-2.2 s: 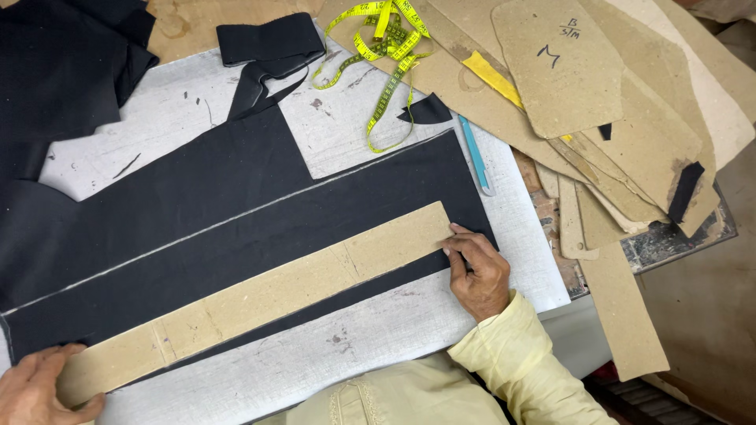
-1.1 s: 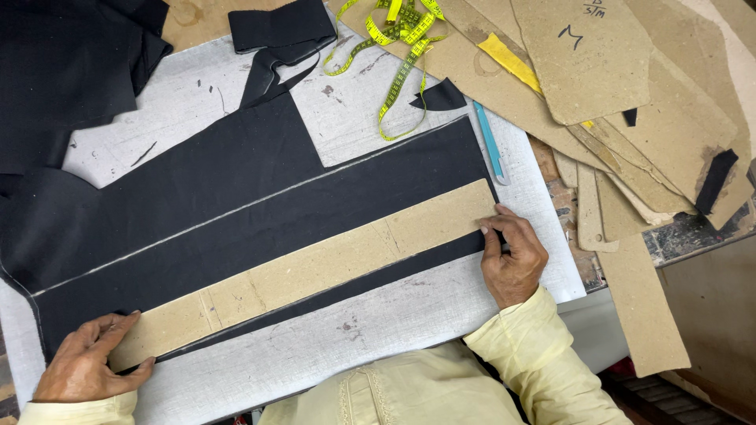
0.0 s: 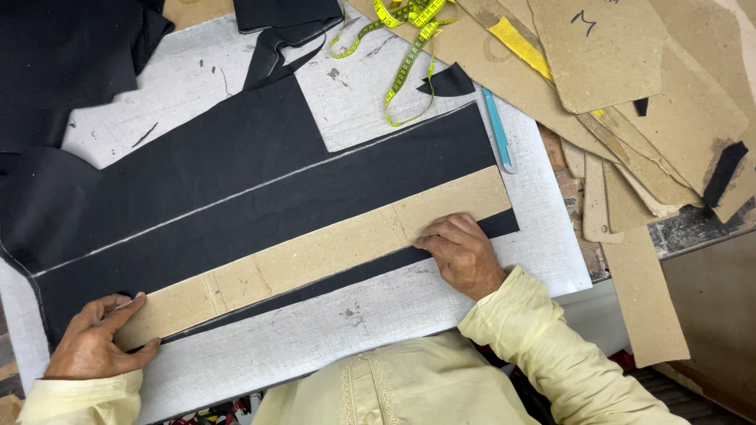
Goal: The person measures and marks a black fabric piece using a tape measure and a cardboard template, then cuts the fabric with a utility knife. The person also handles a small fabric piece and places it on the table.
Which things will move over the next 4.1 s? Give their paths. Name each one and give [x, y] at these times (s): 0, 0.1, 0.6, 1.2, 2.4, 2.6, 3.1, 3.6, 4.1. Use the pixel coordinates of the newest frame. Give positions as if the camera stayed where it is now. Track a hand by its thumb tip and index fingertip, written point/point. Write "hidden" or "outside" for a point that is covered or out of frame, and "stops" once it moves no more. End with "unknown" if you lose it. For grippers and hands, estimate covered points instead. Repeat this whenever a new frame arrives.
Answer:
long cardboard strip template: [314, 256] [314, 259] [285, 274] [248, 280] [270, 296] [260, 304] [219, 317] [189, 336] [127, 377]
small piece of white chalk: [416, 244] [414, 248] [400, 266] [439, 241] hidden hidden hidden hidden hidden
left hand: [157, 348]/[140, 304] [159, 349]/[141, 306] [116, 372]/[101, 322] [55, 383]/[40, 332] outside outside outside outside outside
right hand: [430, 243]/[421, 244] [429, 246]/[419, 247] [417, 261]/[406, 263] [444, 249]/[439, 234] [334, 309]/[324, 273] [318, 315]/[311, 283] [278, 333]/[267, 301] [245, 357]/[236, 320] [180, 399]/[164, 351]

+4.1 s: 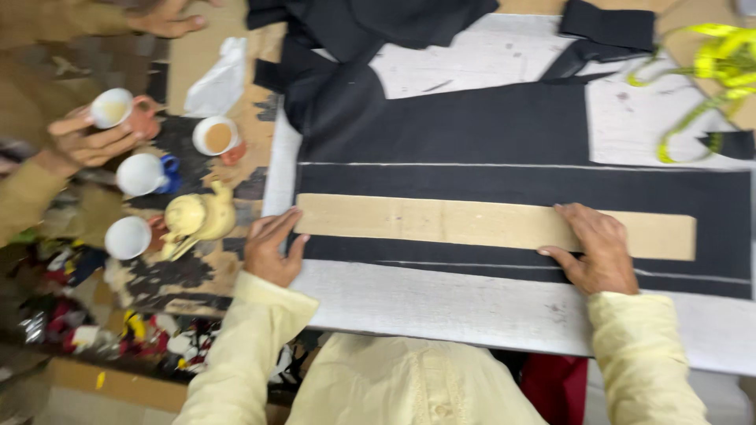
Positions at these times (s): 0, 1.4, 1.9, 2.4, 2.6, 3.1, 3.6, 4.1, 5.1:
long cardboard strip template: [487, 224] [470, 216] [475, 216] [483, 215] [485, 214] [488, 214] stops
small piece of white chalk: hidden outside [580, 247] [593, 242] [593, 237] [576, 229] [579, 229] stops
left hand: [303, 237]/[298, 212] [326, 227]/[321, 210] [328, 225]/[324, 207] [337, 225]/[333, 206] [337, 223]/[333, 205] [341, 221]/[338, 199] stops
right hand: [542, 254]/[560, 210] outside [583, 248]/[582, 239] [592, 244]/[593, 235] [590, 242]/[595, 235] [575, 232]/[596, 228] [579, 232]/[600, 231] [580, 229]/[602, 226] [580, 227]/[604, 217]

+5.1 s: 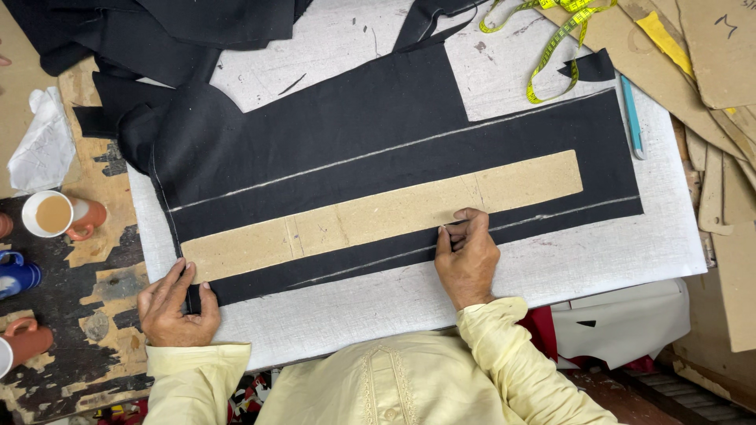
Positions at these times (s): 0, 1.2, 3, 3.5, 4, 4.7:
long cardboard strip template: [382, 215] [368, 216] [458, 14] stops
blue utility knife: [631, 114] [631, 114] hidden [252, 214] [227, 210] [283, 199]
small piece of white chalk: [443, 228] [631, 212] hidden hidden hidden hidden
left hand: [202, 288]/[190, 267] [218, 242]/[206, 222] [182, 294]/[168, 274] [150, 244]/[127, 202] [153, 246]/[122, 199] [154, 245]/[128, 201]
right hand: [443, 229]/[458, 217] [621, 222]/[619, 213] unknown

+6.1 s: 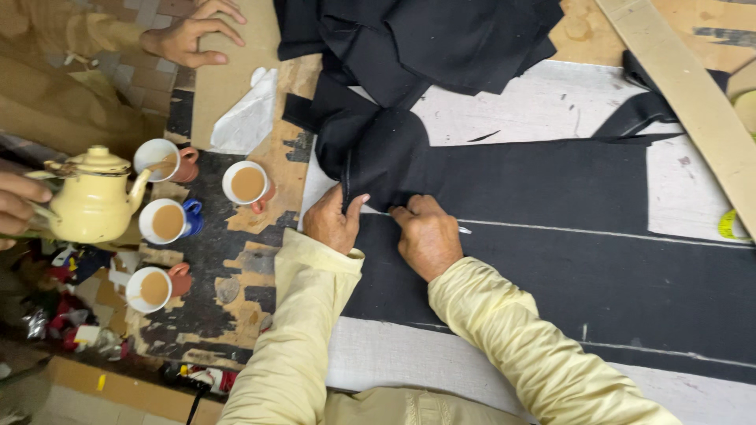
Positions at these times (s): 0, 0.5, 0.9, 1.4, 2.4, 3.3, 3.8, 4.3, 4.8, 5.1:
blue utility knife: [439, 223] [503, 227] [563, 234] [642, 240] outside outside outside outside outside [752, 302]
long chalk-marked black fabric panel: [573, 293] [573, 293] [573, 293] [573, 293] [573, 293] [573, 293] [562, 284] [550, 308] [564, 307] [559, 312]
irregular black fabric piece with curled end: [487, 182] [485, 183] [473, 183] [470, 178] [473, 178] [479, 184] [491, 182] stops
left hand: [365, 195]/[354, 184] [363, 192]/[351, 179] [366, 192]/[357, 181] [367, 187]/[355, 183] [363, 195]/[353, 189] [342, 206]/[341, 206] [354, 256]/[330, 264] [321, 255]/[312, 257] [384, 266]/[370, 265] [667, 337]/[670, 306]
right hand: [409, 226]/[392, 208] [470, 234]/[453, 212] [530, 240]/[514, 218] [605, 247]/[588, 222] [730, 256]/[709, 237] outside outside outside outside [743, 306]/[735, 286]

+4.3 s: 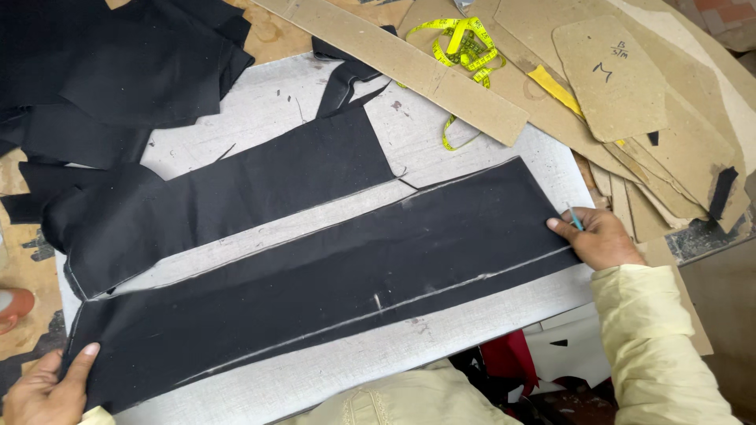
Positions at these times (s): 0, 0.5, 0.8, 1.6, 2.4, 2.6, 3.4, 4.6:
blue utility knife: [574, 220] [554, 205] [459, 198] [497, 167] [527, 246] [572, 235] [475, 259] [287, 355]
long chalk-marked black fabric panel: [337, 277] [339, 272] [329, 280] [331, 270] [354, 265] [353, 259] [347, 274] [347, 274]
left hand: [96, 338]/[93, 345] [143, 321]/[120, 328] [421, 255]/[418, 229] [430, 238]/[420, 199] [351, 301]/[352, 282] [224, 336]/[210, 322] [196, 370]/[192, 354] [232, 393]/[232, 373]
right hand: [552, 223]/[556, 227] [536, 212]/[544, 200] [458, 204]/[442, 192] [479, 185]/[459, 171] [533, 250]/[528, 242] [549, 237]/[551, 232] [471, 275]/[468, 263] [289, 359]/[271, 349]

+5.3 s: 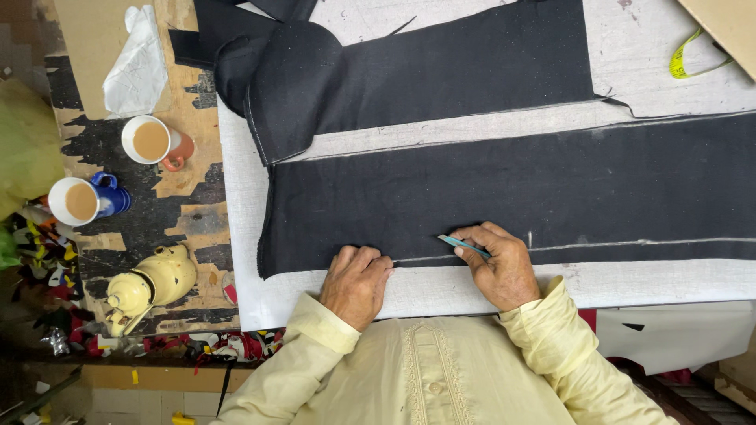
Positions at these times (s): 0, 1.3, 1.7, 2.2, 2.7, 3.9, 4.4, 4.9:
blue utility knife: [465, 246] [522, 262] [528, 255] [520, 257] [519, 256] [571, 244] [601, 249] [593, 251]
left hand: [390, 271]/[390, 261] [380, 269]/[392, 262] [430, 275]/[431, 259] [433, 271]/[438, 253] [432, 272]/[443, 252] [479, 270]/[485, 247] [489, 275]/[503, 247] [483, 268]/[500, 244]
right hand: [460, 250]/[452, 235] [491, 265]/[466, 247] [499, 259]/[481, 246] [487, 260]/[462, 249] [483, 264]/[463, 248] [561, 248]/[553, 235] [565, 253]/[546, 240] [555, 257]/[537, 242]

